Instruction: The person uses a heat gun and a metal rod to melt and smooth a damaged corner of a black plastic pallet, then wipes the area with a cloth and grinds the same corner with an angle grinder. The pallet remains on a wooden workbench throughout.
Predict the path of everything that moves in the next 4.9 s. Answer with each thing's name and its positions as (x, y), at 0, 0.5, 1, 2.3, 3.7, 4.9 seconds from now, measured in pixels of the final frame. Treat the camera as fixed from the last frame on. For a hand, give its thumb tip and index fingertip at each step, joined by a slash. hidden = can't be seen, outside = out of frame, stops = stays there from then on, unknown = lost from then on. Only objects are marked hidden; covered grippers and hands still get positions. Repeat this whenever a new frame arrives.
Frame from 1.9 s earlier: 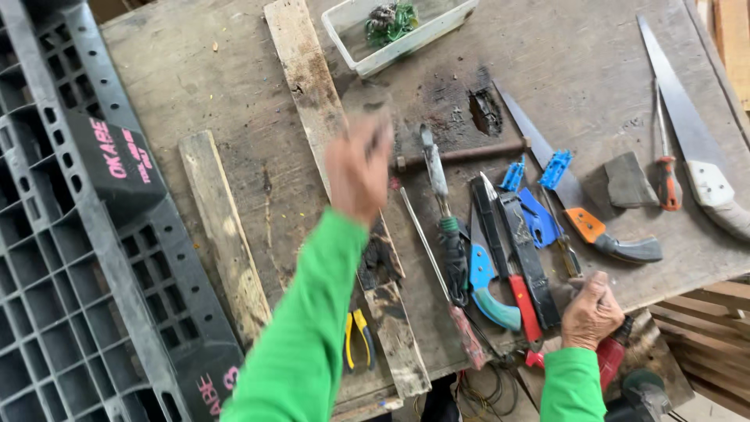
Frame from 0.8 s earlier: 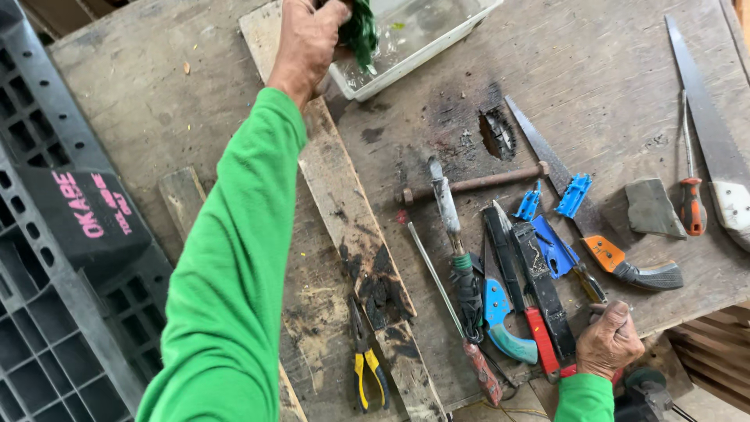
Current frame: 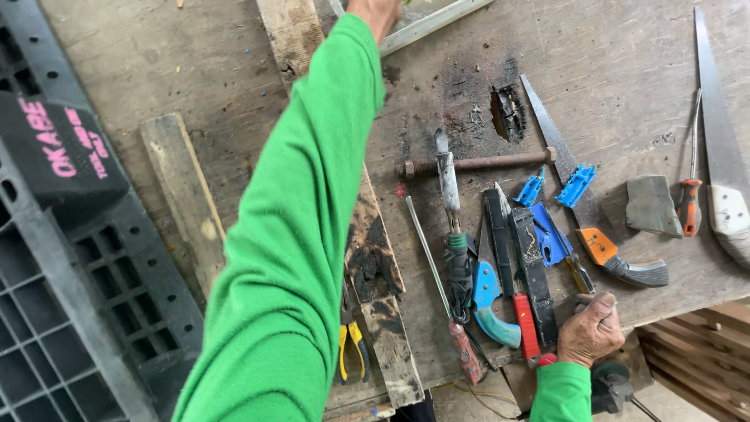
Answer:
green cloth: (347, 224) (303, 409) outside outside outside outside
right hand: (612, 294)/(583, 297) (600, 205)/(582, 220) (575, 278)/(559, 273) outside (270, 414)/(279, 411) (273, 411)/(286, 403)

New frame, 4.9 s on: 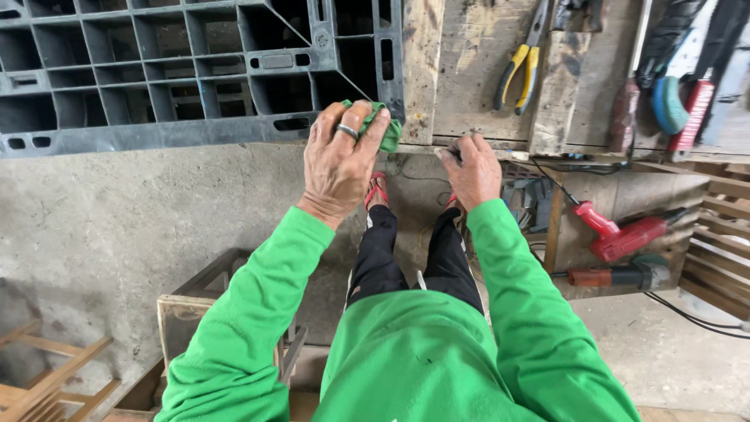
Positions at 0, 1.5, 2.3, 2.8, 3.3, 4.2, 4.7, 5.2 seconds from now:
green cloth: (379, 125) (378, 153) (369, 129) (357, 146) (356, 144) (426, 159) outside outside
black plastic pallet: (199, 70) (199, 70) (199, 70) (199, 70) (199, 70) (199, 70) outside outside
left hand: (375, 135)/(385, 109) (373, 140)/(375, 135) (371, 157)/(376, 142) (347, 164)/(357, 146) (351, 142)/(356, 126) (432, 178)/(442, 165) outside outside
right hand: (441, 154)/(456, 151) (477, 228)/(482, 227) (454, 268)/(455, 272) (483, 260)/(484, 260) (512, 247)/(512, 248) (416, 188)/(437, 137) outside outside

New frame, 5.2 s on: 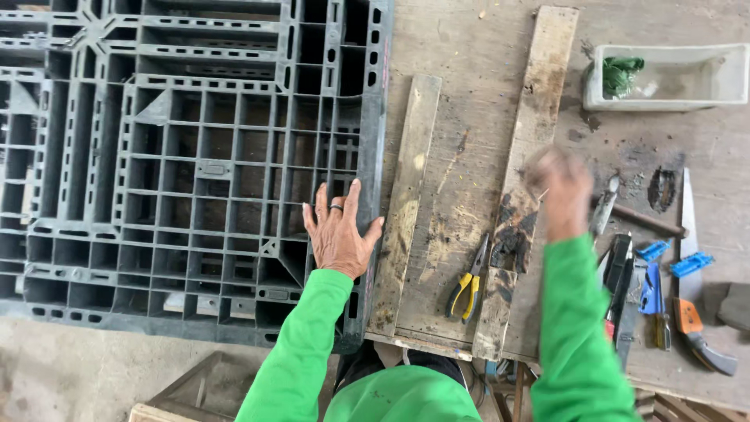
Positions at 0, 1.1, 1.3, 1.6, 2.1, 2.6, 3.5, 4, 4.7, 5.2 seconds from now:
black plastic pallet: (187, 164) (140, 144) (135, 160) (139, 166) (153, 162) (161, 200) (226, 218) stops
left hand: (380, 222)/(355, 181) (285, 247)/(269, 202) (264, 266)/(242, 225) (200, 254)/(194, 233) (101, 276)/(116, 273) (168, 343)/(186, 334) outside outside outside outside
right hand: (543, 171)/(540, 159) (325, 344)/(329, 330) (297, 314)/(301, 300) (252, 274)/(275, 254) (260, 245)/(270, 241) (320, 283)/(323, 284) outside outside outside outside

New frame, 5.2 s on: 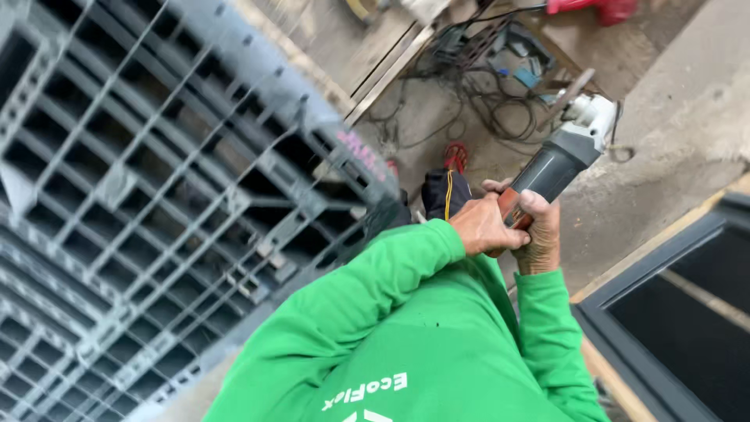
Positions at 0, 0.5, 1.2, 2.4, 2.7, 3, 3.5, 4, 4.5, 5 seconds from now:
angle grinder: (553, 162) (474, 152) (497, 280) (508, 209) (452, 234) (392, 249) (365, 251) (360, 234) (346, 247) (354, 233)
left hand: (517, 248)/(500, 223) (444, 257)/(447, 224) (450, 359)/(462, 351) (486, 323)/(492, 293) (461, 295)/(445, 242) (425, 286)/(428, 259) (399, 285)/(411, 264) (388, 268)/(406, 253) (376, 269)/(392, 248) (382, 266)/(399, 250)
right hand: (521, 203)/(513, 180) (449, 200)/(464, 173) (441, 308)/(490, 287) (483, 245)/(494, 218) (438, 276)/(456, 230) (403, 310)/(427, 242) (388, 317)/(415, 247) (382, 304)/(413, 233) (375, 316)/(398, 238) (379, 311)/(405, 235)

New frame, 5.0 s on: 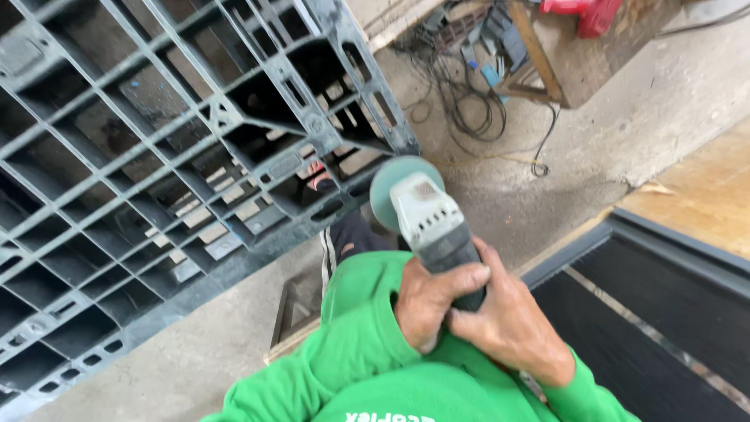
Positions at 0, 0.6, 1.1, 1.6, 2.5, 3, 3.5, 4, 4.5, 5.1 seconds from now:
angle grinder: (437, 234) (439, 238) (436, 255) (420, 261) (492, 193) (488, 192) (490, 191) (513, 188) (455, 217) (450, 229)
left hand: (478, 272)/(481, 254) (481, 270)/(484, 255) (482, 283)/(472, 253) (470, 283)/(456, 254) (536, 226)/(538, 200) (531, 226)/(536, 202) (534, 227)/(537, 204) (552, 230)/(551, 208) (499, 248)/(496, 211) (498, 261)/(493, 223)
right hand: (448, 313)/(465, 235) (446, 312)/(463, 236) (443, 318)/(455, 238) (439, 324)/(439, 248) (497, 260)/(531, 187) (499, 263)/(528, 185) (500, 260)/(527, 183) (511, 261)/(545, 186) (469, 272)/(489, 200) (466, 292)/(486, 216)

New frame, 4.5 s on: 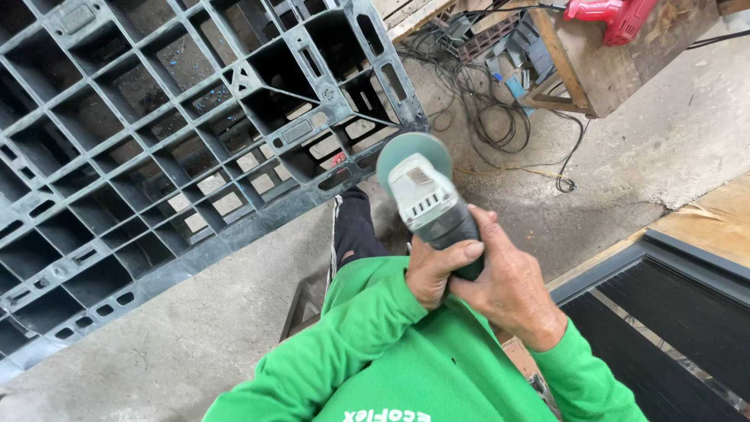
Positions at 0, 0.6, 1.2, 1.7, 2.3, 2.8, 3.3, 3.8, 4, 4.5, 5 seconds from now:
angle grinder: (438, 216) (432, 227) (469, 207) (469, 200) (425, 228) (433, 208) (446, 199) (455, 194) (434, 207) (461, 192) (447, 211)
left hand: (478, 248)/(479, 213) (475, 259)/(475, 224) (507, 242)/(508, 218) (502, 230)/(501, 214) (468, 256)/(463, 232) (468, 248)/(467, 231) (481, 232)/(480, 221) (493, 229)/(490, 220) (472, 244)/(470, 234) (497, 227)/(494, 217) (486, 247)/(483, 234)
right hand: (449, 271)/(471, 201) (444, 291)/(469, 216) (477, 270)/(503, 201) (462, 264)/(504, 200) (431, 295)/(448, 219) (433, 282)/(454, 215) (445, 271)/(465, 202) (447, 267)/(469, 200) (435, 278)/(450, 211) (449, 265)/(470, 200) (433, 280)/(458, 220)

